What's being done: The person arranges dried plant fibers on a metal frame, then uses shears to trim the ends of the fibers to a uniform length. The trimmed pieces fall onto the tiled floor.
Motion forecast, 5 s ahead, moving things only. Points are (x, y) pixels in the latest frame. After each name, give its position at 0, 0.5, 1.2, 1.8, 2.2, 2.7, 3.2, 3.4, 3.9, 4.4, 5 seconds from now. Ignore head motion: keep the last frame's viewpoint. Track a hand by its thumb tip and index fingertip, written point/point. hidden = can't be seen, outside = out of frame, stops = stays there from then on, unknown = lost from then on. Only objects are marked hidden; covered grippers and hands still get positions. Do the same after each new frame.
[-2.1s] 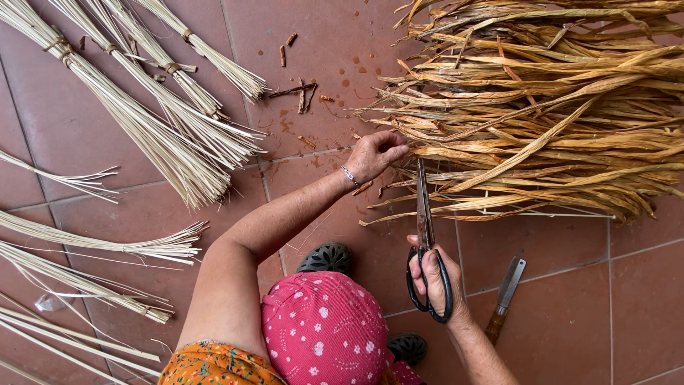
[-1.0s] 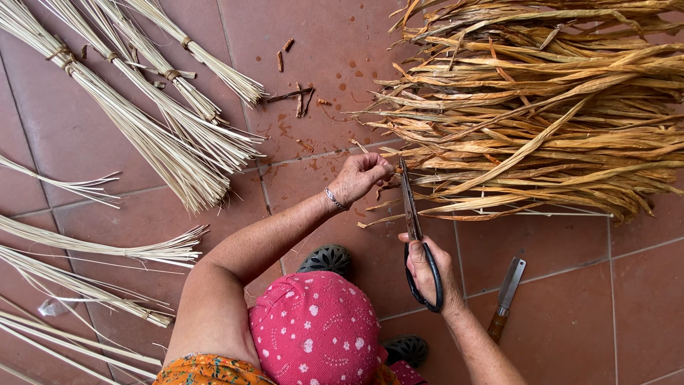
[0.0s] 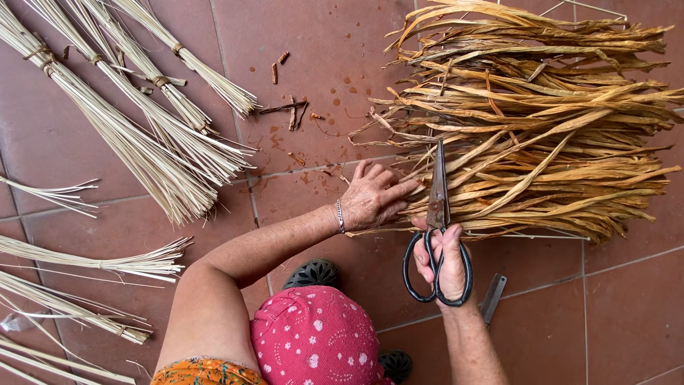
black-handled metal shears: (437, 222) (436, 224) (420, 225) (432, 218) (433, 228) (431, 228) (422, 228) (424, 219) (441, 226) (442, 230) (440, 219)
left hand: (404, 202)/(414, 178) (424, 129)/(423, 118) (400, 154)/(407, 131) (392, 178)/(396, 175) (371, 146)/(373, 141) (406, 145)/(404, 140) (407, 158)/(406, 152) (404, 165)/(404, 158) (396, 144)/(403, 139) (448, 146)/(448, 139) (438, 152)/(436, 148)
right hand: (462, 227)/(414, 223) (457, 225)/(414, 225) (433, 234)/(408, 221) (453, 217)/(409, 219) (452, 228)/(411, 228) (448, 229)/(411, 228) (434, 235)/(407, 226) (434, 225)/(406, 222) (458, 231)/(418, 225) (463, 242)/(420, 226) (451, 222)/(418, 221)

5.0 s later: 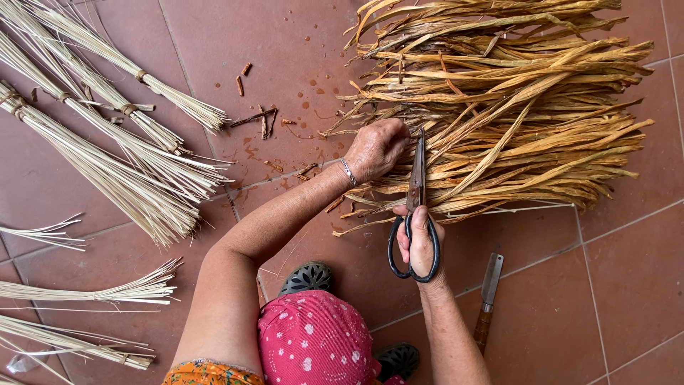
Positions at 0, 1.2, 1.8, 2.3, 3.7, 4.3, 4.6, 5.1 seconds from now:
black-handled metal shears: (416, 205) (414, 182) (414, 183) (413, 182) (368, 168) (401, 165) (414, 135) (404, 100)
left hand: (405, 140)/(403, 136) (364, 129)/(381, 86) (353, 114)/(360, 112) (357, 107)/(355, 104) (338, 112)/(337, 114) (368, 52)/(363, 50) (383, 32)/(378, 34) (386, 42)/(383, 49)
right hand: (425, 207)/(396, 210) (430, 186)/(394, 186) (437, 179)/(393, 187) (431, 178)/(392, 184) (373, 163)/(353, 180) (420, 167)/(383, 168) (435, 130)/(396, 138) (417, 85)/(388, 110)

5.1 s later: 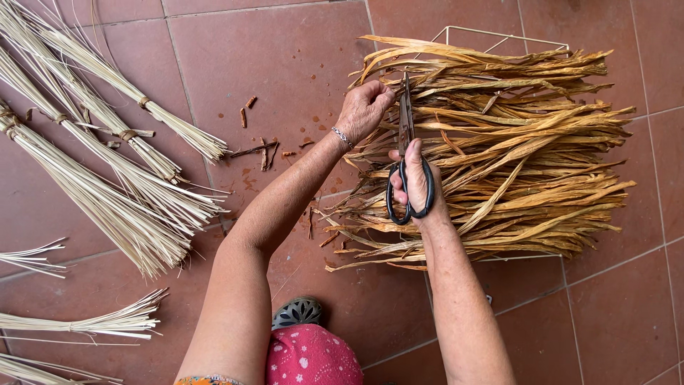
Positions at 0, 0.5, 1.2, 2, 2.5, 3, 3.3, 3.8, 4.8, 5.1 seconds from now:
black-handled metal shears: (406, 152) (430, 171) (431, 198) (432, 185) (441, 208) (439, 220) (432, 225) (426, 216) stops
short dark brown fiber piece: hidden hidden hidden (427, 120) (358, 121) (299, 123) stops
left hand: (389, 92)/(386, 98) (359, 97)/(358, 85) (434, 93)/(438, 85) (424, 123)/(417, 129) (318, 127)/(329, 122) (421, 140)/(427, 130) (419, 136)/(417, 132) (415, 138)/(414, 139) (390, 169)/(397, 160) (369, 109)/(368, 102)
right hand: (420, 142)/(389, 158) (452, 169)/(404, 177) (455, 196)/(405, 199) (451, 184)/(406, 187) (468, 207)/(414, 208) (462, 223)/(413, 219) (458, 234)/(408, 224) (449, 220)/(401, 217) (449, 216)/(404, 214) (453, 212)/(406, 213)

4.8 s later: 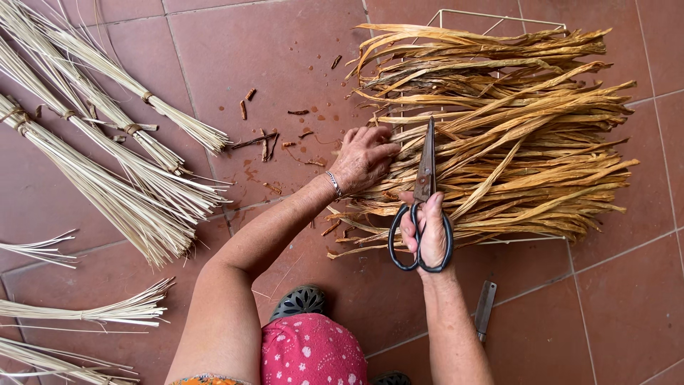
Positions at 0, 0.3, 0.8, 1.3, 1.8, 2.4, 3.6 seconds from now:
black-handled metal shears: (423, 194) (426, 195) (403, 180) (398, 168) (421, 178) (421, 180) (416, 160)
short brown fiber piece: hidden hidden hidden (380, 106) (303, 113) stops
left hand: (387, 156)/(393, 147) (364, 97)/(364, 91) (368, 96)/(368, 99) (375, 112)/(369, 109) (373, 99)/(377, 93) (358, 82)/(366, 55) (398, 103)/(395, 104)
right hand: (444, 197)/(400, 198) (448, 193)/(403, 198) (422, 179)/(387, 185) (409, 163)/(382, 183) (445, 173)/(398, 186) (442, 177)/(397, 187) (438, 156)/(396, 166)

